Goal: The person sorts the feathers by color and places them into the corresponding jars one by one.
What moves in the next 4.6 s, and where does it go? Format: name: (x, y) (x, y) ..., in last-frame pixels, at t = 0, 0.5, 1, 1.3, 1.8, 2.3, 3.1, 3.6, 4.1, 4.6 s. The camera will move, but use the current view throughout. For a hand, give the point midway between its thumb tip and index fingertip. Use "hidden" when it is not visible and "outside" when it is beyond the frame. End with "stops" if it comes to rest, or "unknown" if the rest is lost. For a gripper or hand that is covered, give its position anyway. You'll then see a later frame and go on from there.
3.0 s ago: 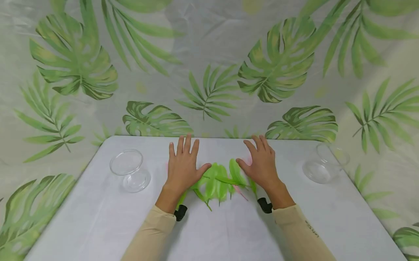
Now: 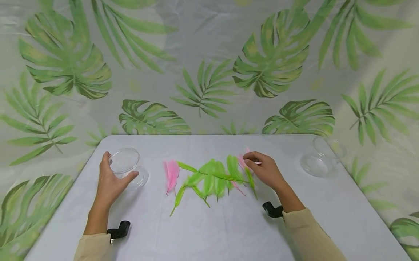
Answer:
clear plastic jar: (128, 168) (130, 167) (138, 168) stops
pink feather: (174, 175) (174, 175) (174, 175) (174, 175) (174, 175) (174, 175) (174, 175) (172, 174) (172, 168) (175, 159)
left hand: (126, 161) (127, 161) (137, 162) (139, 162) stops
right hand: (247, 159) (247, 159) (246, 159) (240, 159) (217, 160) (189, 169) (170, 190) (179, 171) (172, 190) (175, 164)

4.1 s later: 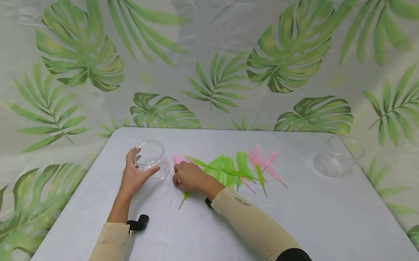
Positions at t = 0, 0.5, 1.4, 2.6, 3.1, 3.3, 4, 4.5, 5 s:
pink feather: (183, 162) (185, 154) (190, 138) (155, 147) (154, 149) (154, 150) (162, 159) stops
right hand: (181, 184) (185, 158) (201, 127) (165, 135) (163, 138) (162, 138) (178, 147) (190, 162) (189, 179)

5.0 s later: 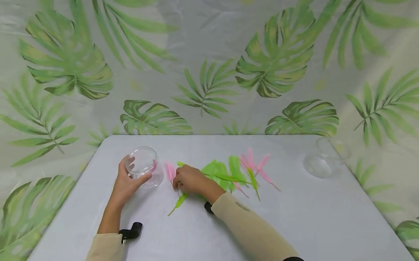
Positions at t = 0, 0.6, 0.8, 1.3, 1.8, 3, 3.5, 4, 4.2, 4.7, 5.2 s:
pink feather: (174, 173) (173, 173) (175, 170) (185, 166) (197, 160) (189, 147) (186, 138) (182, 135) (178, 134) (156, 142) (143, 153)
right hand: (182, 186) (181, 191) (181, 191) (179, 187) (173, 174) (197, 136) (199, 126) (195, 122) (192, 123) (171, 130) (158, 141)

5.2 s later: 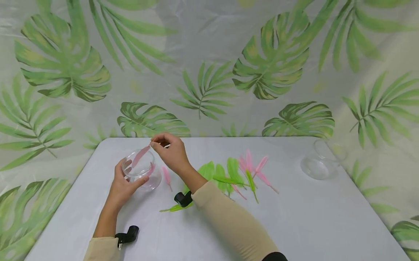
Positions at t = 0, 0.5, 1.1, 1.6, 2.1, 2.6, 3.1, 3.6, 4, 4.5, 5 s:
pink feather: (140, 155) (141, 158) (141, 161) (149, 173) hidden hidden hidden hidden hidden hidden hidden
pink feather: (166, 177) (166, 177) (166, 177) (166, 177) (166, 177) (166, 177) (167, 175) (164, 176) (168, 174) (167, 173) (171, 156)
right hand: (156, 143) (155, 146) (153, 149) (162, 147) (171, 155) (175, 177) (176, 188) (179, 187) (179, 187) (180, 186) (184, 168)

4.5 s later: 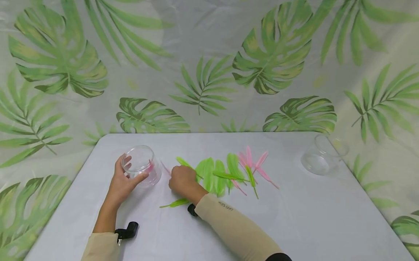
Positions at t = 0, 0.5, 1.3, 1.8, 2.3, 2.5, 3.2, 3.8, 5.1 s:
pink feather: (166, 169) (170, 152) (172, 135) (167, 131) (153, 133) (149, 136) (139, 153) (138, 154) (146, 167)
right hand: (179, 181) (184, 163) (190, 145) (190, 136) (178, 133) (173, 136) (162, 147) (160, 147) (161, 150)

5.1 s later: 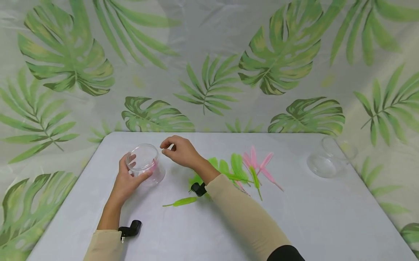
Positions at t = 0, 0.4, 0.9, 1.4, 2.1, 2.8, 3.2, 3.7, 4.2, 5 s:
pink feather: (268, 175) (268, 175) (268, 175) (268, 175) (270, 177) (269, 176) (277, 161) (268, 146) (237, 142) (192, 141)
pink feather: (266, 161) (266, 161) (266, 161) (266, 161) (266, 161) (266, 161) (269, 165) (272, 171) stops
right hand: (166, 150) (187, 154) (246, 158) (280, 171) (280, 187) (285, 180) (296, 166) (288, 150) (257, 144) (213, 142)

